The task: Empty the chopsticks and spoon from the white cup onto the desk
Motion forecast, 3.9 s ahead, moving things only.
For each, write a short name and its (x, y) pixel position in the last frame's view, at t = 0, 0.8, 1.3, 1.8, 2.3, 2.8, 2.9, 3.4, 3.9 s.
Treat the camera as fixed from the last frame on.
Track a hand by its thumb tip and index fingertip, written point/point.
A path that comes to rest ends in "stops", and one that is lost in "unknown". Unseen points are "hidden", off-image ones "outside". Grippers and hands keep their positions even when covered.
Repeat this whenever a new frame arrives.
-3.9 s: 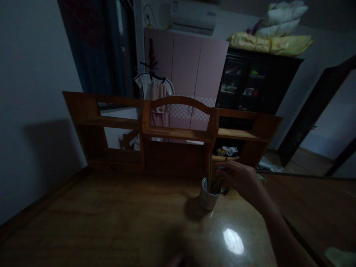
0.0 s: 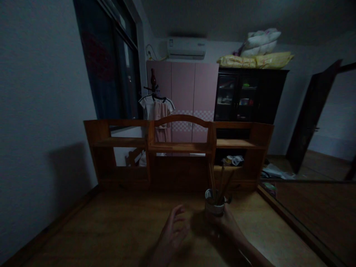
white cup: (214, 205) (204, 214) (197, 219) (203, 209) (205, 205) (203, 207) (204, 206) (203, 207) (206, 205)
bunch of wooden chopsticks and metal spoon: (219, 185) (193, 195) (175, 202) (175, 204) (176, 204) (175, 205) (176, 206) (174, 207) (172, 209)

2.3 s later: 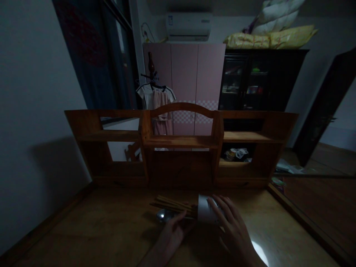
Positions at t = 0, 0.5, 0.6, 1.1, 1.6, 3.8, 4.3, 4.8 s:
white cup: (209, 209) (207, 212) (208, 211) (207, 212) (210, 209) (203, 209) (160, 207) (143, 196)
bunch of wooden chopsticks and metal spoon: (175, 208) (174, 209) (175, 209) (174, 210) (171, 211) hidden (88, 241) (81, 240)
left hand: (186, 212)/(186, 204) (185, 210)/(186, 207) (184, 210)/(186, 207) (179, 206)/(181, 206) (172, 205)/(174, 205) unknown
right hand: (223, 220)/(211, 201) (223, 222)/(209, 203) (223, 222)/(209, 203) (221, 221)/(209, 202) (222, 218)/(211, 199) (207, 223)/(208, 199) (155, 225)/(166, 193) (135, 207)/(147, 187)

